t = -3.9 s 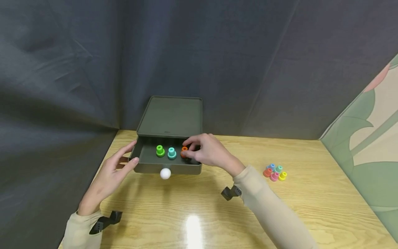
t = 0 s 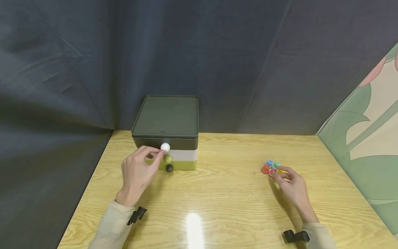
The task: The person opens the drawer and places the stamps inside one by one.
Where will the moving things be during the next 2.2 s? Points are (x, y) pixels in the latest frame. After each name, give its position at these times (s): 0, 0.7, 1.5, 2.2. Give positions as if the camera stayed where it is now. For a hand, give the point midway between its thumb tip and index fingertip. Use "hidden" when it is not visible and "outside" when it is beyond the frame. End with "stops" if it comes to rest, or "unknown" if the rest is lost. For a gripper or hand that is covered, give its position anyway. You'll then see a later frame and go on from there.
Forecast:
left hand: (166, 153) (171, 158) (173, 165) (172, 169)
right hand: (278, 170) (276, 169) (270, 167) (270, 168)

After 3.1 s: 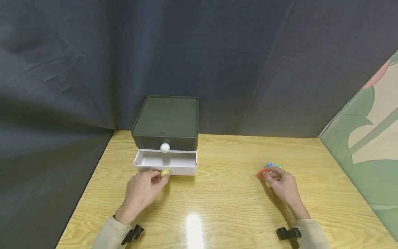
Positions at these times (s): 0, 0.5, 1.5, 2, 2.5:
red stamp: (262, 174) (261, 173) (248, 166) (239, 161) (226, 157)
left hand: (170, 179) (170, 184) (164, 190) (141, 164) (140, 162)
right hand: (267, 170) (267, 170) (254, 163) (245, 159) (232, 155)

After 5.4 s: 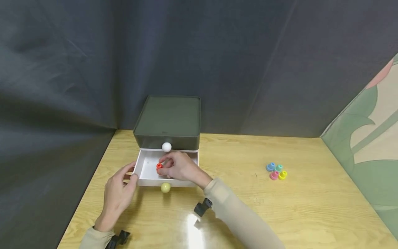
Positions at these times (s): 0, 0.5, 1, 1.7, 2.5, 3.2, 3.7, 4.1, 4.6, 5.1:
pink stamp: (274, 176) (274, 176) (274, 176) (276, 174) (274, 176) (271, 174) (263, 171) (252, 166) (232, 163) (211, 162)
right hand: (162, 169) (180, 165) (231, 166) (278, 172) (279, 175) (279, 173) (269, 169) (256, 165) (237, 162) (216, 161)

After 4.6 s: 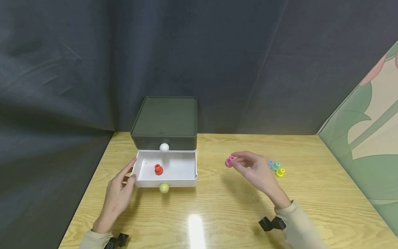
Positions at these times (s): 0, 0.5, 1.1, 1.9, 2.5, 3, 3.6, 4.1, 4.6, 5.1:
pink stamp: (230, 161) (208, 160) (185, 161) (171, 166) (170, 168) stops
right hand: (235, 160) (213, 160) (189, 162) (174, 167) (173, 169) (173, 169) (181, 163) (191, 162) (205, 163) (222, 164)

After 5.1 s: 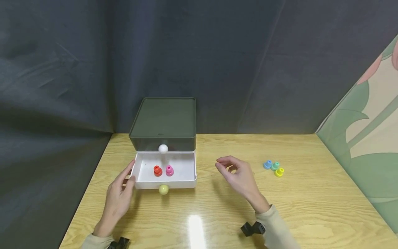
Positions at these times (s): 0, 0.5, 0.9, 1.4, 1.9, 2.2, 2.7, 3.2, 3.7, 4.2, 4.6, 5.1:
yellow stamp: (280, 172) (280, 172) (280, 172) (280, 172) (281, 171) (281, 172) (280, 172) (279, 172) (276, 170) (267, 168) (259, 167) (248, 165)
right hand: (221, 165) (243, 166) (266, 167) (282, 168) (286, 171) (285, 170) (286, 170) (286, 170) (282, 170) (273, 169) (265, 168) (253, 166)

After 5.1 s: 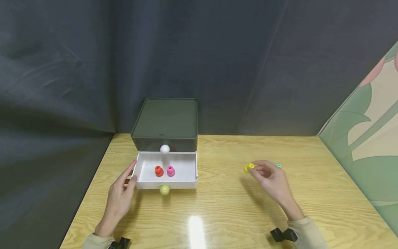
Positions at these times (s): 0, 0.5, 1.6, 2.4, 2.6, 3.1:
yellow stamp: (249, 167) (236, 166) (198, 164) (183, 169) stops
right hand: (255, 168) (242, 166) (206, 166) (188, 168) stops

